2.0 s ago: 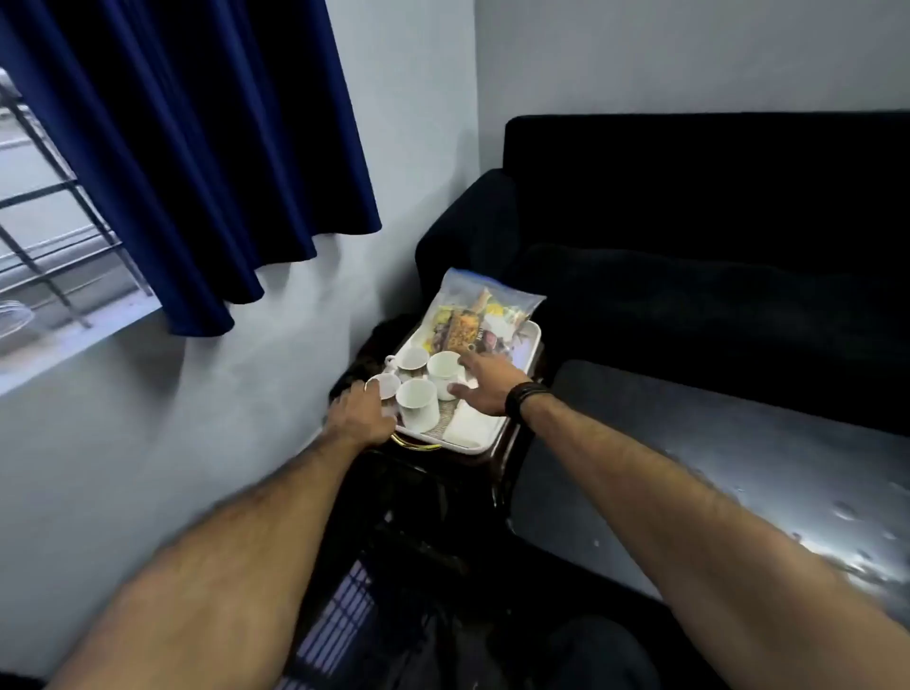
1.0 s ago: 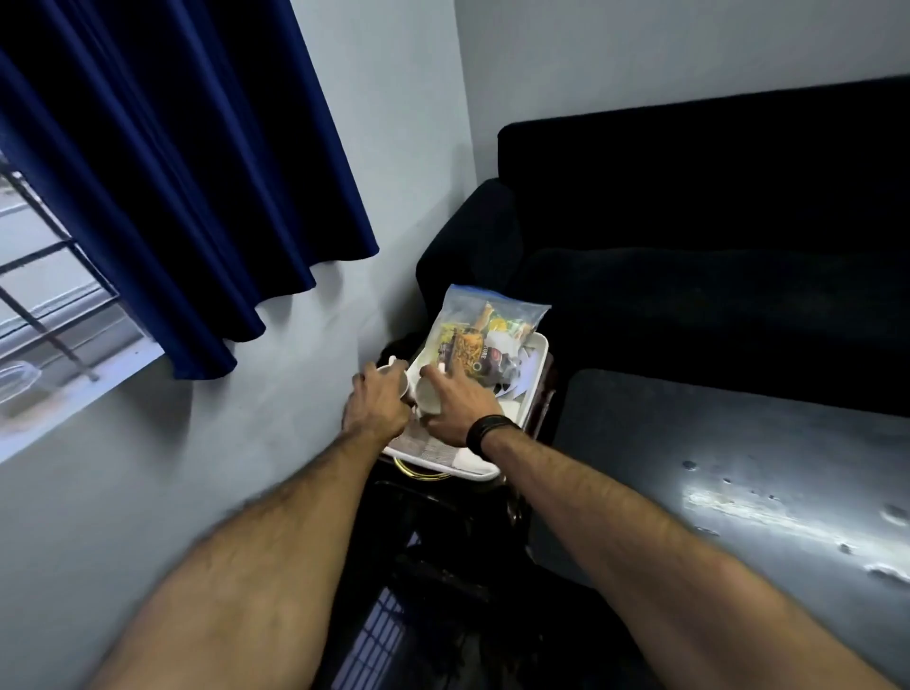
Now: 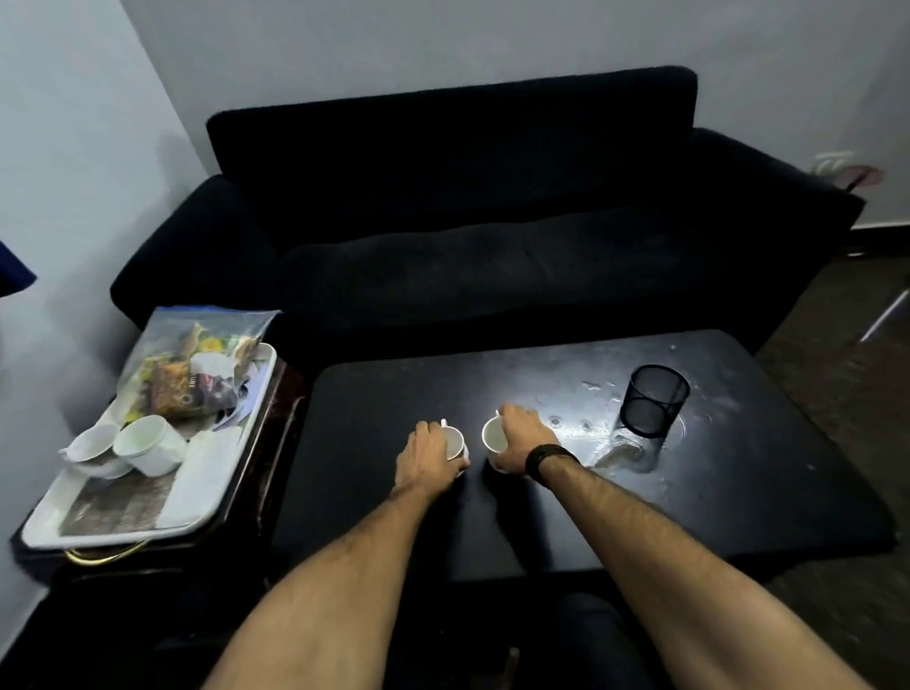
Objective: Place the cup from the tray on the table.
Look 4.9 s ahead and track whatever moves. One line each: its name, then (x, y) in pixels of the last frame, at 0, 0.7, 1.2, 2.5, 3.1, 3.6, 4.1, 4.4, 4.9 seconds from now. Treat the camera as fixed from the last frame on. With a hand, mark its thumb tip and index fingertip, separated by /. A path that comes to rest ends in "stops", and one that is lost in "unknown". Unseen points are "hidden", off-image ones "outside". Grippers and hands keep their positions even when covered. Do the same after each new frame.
small white teacup with dark band: (97, 451) (97, 451) (97, 451) (108, 439) (225, 404) (335, 483) (335, 477) (362, 416) (457, 372)
plain white mug: (151, 445) (151, 445) (151, 445) (137, 437) (316, 402) (370, 480) (363, 470) (407, 385) (504, 358)
left hand: (468, 452)/(440, 437) (475, 443)/(450, 420) (465, 451)/(422, 404) (133, 452)/(94, 424) (238, 419)/(217, 381) (348, 492)/(334, 470) (348, 489)/(338, 457) (373, 423)/(362, 393) (466, 375)/(461, 360)
right hand: (492, 456)/(503, 416) (498, 446)/(509, 405) (490, 427)/(497, 373) (129, 460)/(149, 412) (316, 424)/(307, 386) (392, 490)/(353, 454) (349, 490)/(368, 452) (400, 399)/(410, 362) (498, 377)/(499, 341)

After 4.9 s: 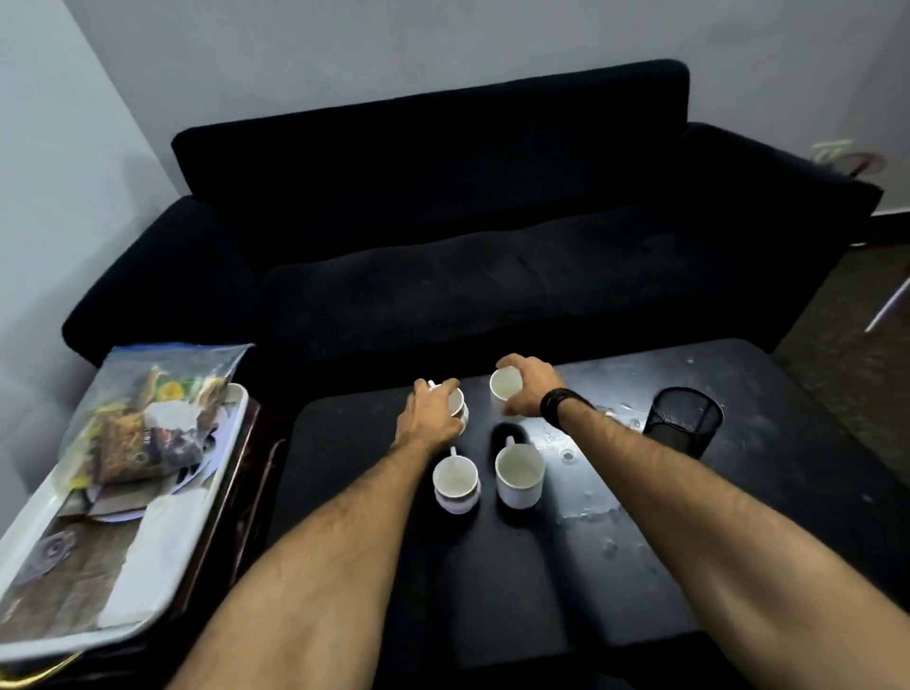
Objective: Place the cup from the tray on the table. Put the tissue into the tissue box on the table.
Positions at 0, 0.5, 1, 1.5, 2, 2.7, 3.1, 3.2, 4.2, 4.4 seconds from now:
plain white mug: (506, 388) (499, 411) stops
folded white tissues: (154, 558) (154, 558) (154, 558) (154, 558) (154, 558) (90, 558) (199, 452) (266, 433) (733, 390) (713, 400)
left hand: (464, 412)/(457, 393) (469, 427)/(467, 400) (462, 421)/(439, 371) (293, 475)/(256, 422) (99, 601)/(88, 608) (78, 594)/(72, 610) (163, 536)/(155, 550) (212, 507)/(203, 523) (621, 473)/(596, 472) (631, 498)/(605, 468)
right hand: (501, 411)/(499, 368) (499, 426)/(487, 391) (488, 404)/(492, 355) (321, 462)/(332, 402) (130, 571)/(187, 536) (127, 564)/(149, 544) (229, 435)/(237, 422) (294, 418)/(292, 408) (768, 383)/(750, 374) (743, 382)/(729, 388)

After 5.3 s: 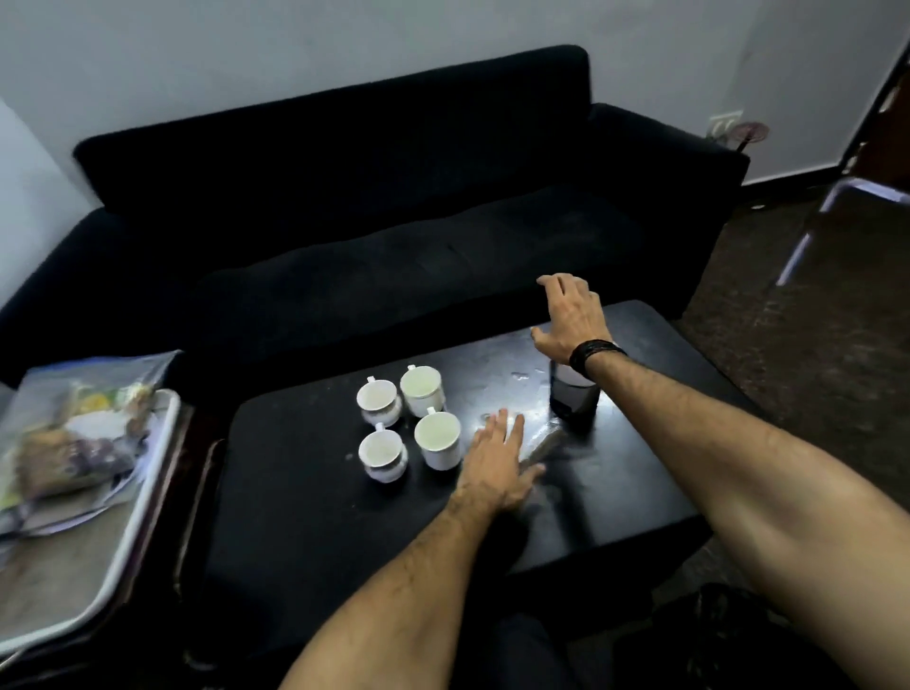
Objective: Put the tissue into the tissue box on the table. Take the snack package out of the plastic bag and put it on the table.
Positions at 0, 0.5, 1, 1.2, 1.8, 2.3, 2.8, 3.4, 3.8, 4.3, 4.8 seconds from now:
clear zip bag with blue seal: (82, 430) (82, 430) (82, 430) (82, 430) (92, 424) (137, 328) (224, 414) (250, 475) (265, 487) (272, 494) (269, 498)
orange and maroon snack packet: (68, 460) (68, 460) (68, 460) (68, 460) (68, 460) (127, 387) hidden hidden hidden hidden hidden
left hand: (541, 461)/(517, 408) (300, 487)/(260, 431) (109, 545)/(62, 513) (112, 530)/(73, 493) (136, 514)/(106, 491) (138, 513)/(109, 490) (189, 416)/(190, 434) (190, 442)/(204, 446) (215, 439)/(241, 441) (230, 447)/(237, 474) (220, 471)/(226, 502)
right hand: (536, 331)/(544, 283) (263, 436)/(260, 377) (100, 504)/(121, 452) (83, 473)/(121, 431) (66, 446)/(114, 439) (134, 352)/(126, 351) (238, 484)/(243, 474) (258, 464)/(245, 443) (211, 449)/(222, 461) (250, 452)/(246, 457) (256, 449)/(250, 452)

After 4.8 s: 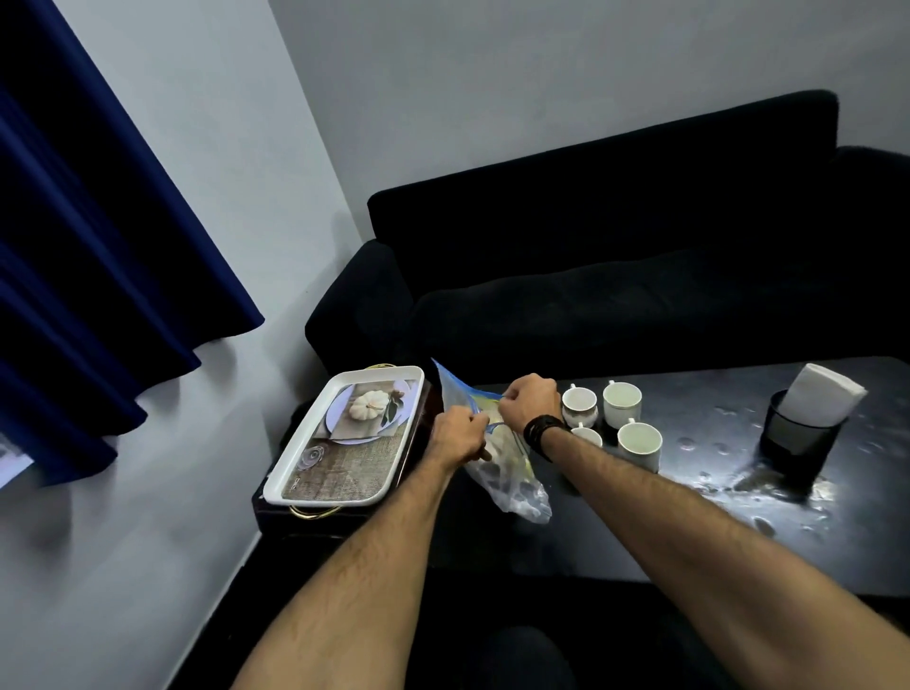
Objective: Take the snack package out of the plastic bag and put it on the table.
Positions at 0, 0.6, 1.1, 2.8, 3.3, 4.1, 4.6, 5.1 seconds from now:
clear zip bag with blue seal: (498, 452) (490, 447) (485, 451) (473, 451) (480, 446) (489, 440) (469, 414) (424, 415)
green snack packet: hidden hidden hidden hidden hidden hidden (458, 377) (510, 419)
yellow snack packet: hidden hidden hidden hidden hidden hidden (461, 425) (425, 427)
orange and maroon snack packet: hidden hidden hidden hidden hidden (448, 445) (417, 442) (377, 446)
left hand: (479, 418)/(481, 441) (447, 427)/(460, 446) (451, 438)/(458, 446) (464, 376)/(450, 411) unknown
right hand: (507, 407)/(501, 410) (517, 393)/(522, 389) (505, 411)/(502, 397) (489, 435)/(482, 422) unknown

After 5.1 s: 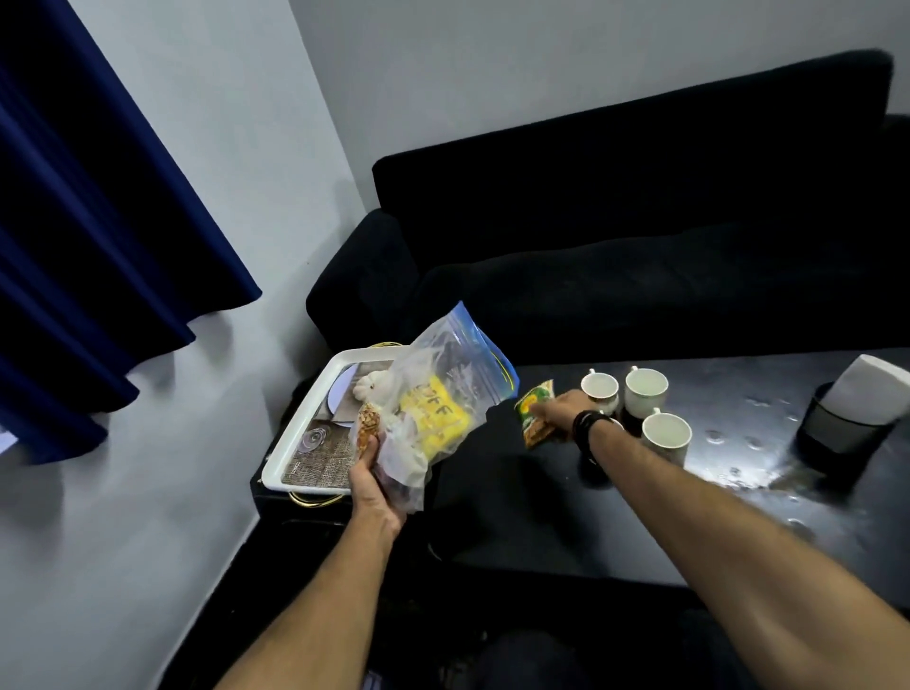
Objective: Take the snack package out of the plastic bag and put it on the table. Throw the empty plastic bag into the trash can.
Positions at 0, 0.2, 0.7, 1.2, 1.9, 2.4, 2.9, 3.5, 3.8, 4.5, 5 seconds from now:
clear zip bag with blue seal: (434, 401) (444, 403) (488, 404) (508, 409) (405, 406) (407, 417) (432, 417) (470, 387) (474, 382) (521, 317) (732, 318)
green snack packet: (537, 414) (562, 444) stops
yellow snack packet: (435, 414) (441, 415) (484, 416) (509, 393) (577, 346) (510, 433) (531, 443) stops
orange and maroon snack packet: (384, 438) (390, 439) (423, 422) (464, 421) (542, 335) (483, 460) stops
left hand: (382, 436)/(399, 428) (386, 433)/(408, 426) (396, 411)/(442, 417) (441, 409)/(458, 436) (315, 447)/(335, 446) (319, 437)/(344, 437) (343, 435)/(372, 443) (503, 401)/(454, 371) (502, 369)/(484, 362) (542, 362)/(511, 298) (721, 390)/(713, 348)
right hand: (528, 407)/(549, 418) (539, 388)/(554, 378) (502, 388)/(487, 392) (480, 399)/(470, 407) (569, 315)/(578, 327) (494, 439)/(504, 438) (522, 389)/(533, 393) (479, 379)/(470, 367) (487, 378)/(492, 369) (533, 350)/(529, 333) (707, 331)/(705, 325)

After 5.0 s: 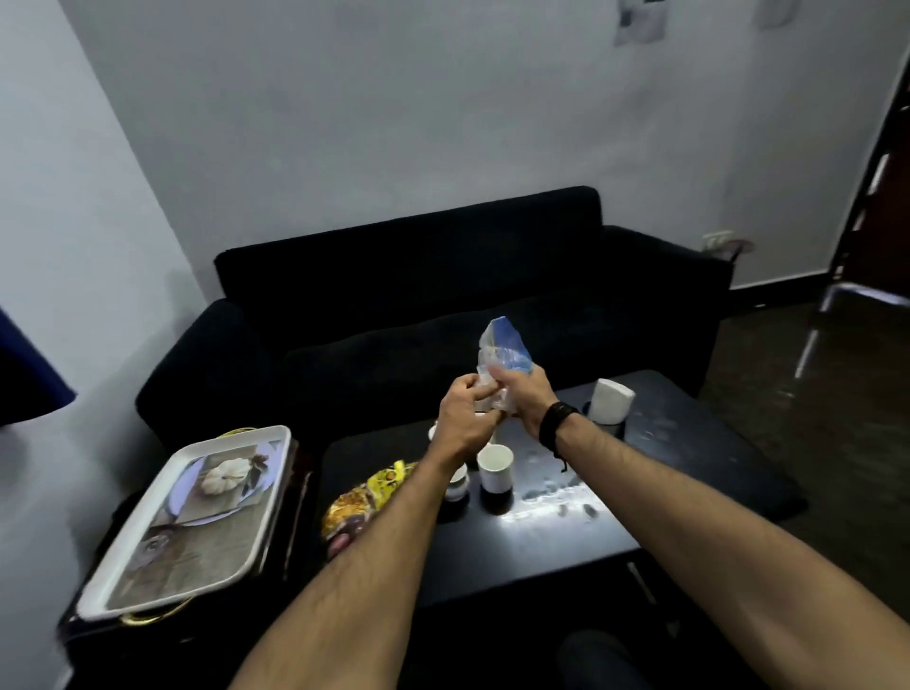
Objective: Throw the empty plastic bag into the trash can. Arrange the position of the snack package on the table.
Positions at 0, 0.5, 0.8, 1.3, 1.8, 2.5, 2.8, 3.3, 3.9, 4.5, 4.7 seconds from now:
clear zip bag with blue seal: (500, 361) (741, 434) (839, 574) outside hidden hidden hidden hidden hidden hidden hidden
yellow snack packet: (384, 485) (384, 485) (384, 485) (384, 485) (384, 485) (384, 485) (384, 485) (385, 493) (375, 499) (371, 522) (376, 524)
left hand: (501, 410)/(494, 383) (659, 479)/(659, 461) (739, 576)/(744, 568) (757, 659)/(750, 656) (763, 619)/(750, 619) (585, 490)/(570, 468) (440, 502)/(423, 485) (363, 530)/(331, 511) (362, 544)/(321, 521) (354, 535)/(317, 520) (350, 527)/(318, 514)
right hand: (488, 372)/(489, 369) (722, 442)/(730, 432) (831, 553)/(822, 552) outside/(812, 683) (834, 663)/(841, 636) (652, 466)/(660, 418) (502, 463)/(504, 410) (396, 521)/(391, 474) (384, 532)/(364, 494) (368, 534)/(372, 535) (398, 491)/(398, 474)

